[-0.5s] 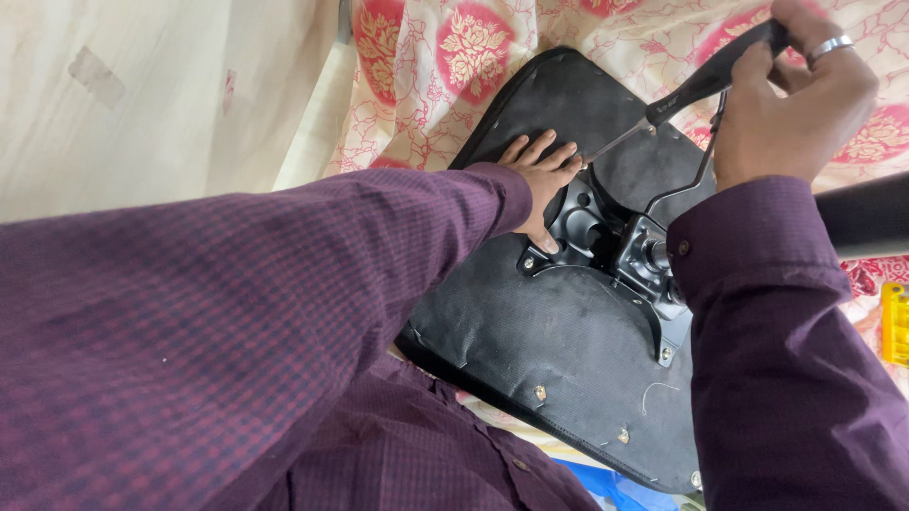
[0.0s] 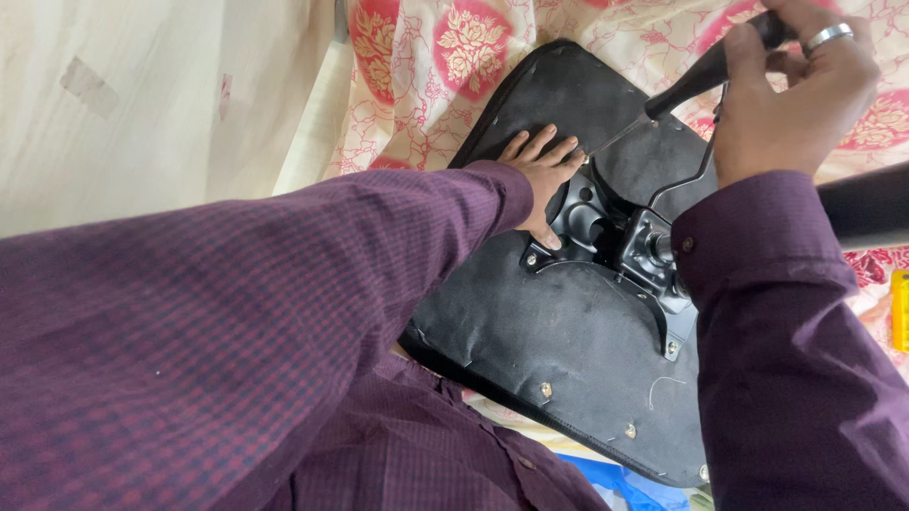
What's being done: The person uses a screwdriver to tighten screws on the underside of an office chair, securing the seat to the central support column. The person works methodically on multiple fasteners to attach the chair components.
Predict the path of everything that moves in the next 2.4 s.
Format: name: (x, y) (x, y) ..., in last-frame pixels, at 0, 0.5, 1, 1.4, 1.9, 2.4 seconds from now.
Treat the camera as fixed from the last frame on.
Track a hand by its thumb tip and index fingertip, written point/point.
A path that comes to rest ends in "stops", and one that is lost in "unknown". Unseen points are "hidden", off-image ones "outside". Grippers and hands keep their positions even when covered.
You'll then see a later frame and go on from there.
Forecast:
right hand: (740, 47)/(756, 10) (751, 23)/outside (746, 50)/(765, 27) (763, 24)/outside (735, 21)/outside (764, 7)/(757, 0)

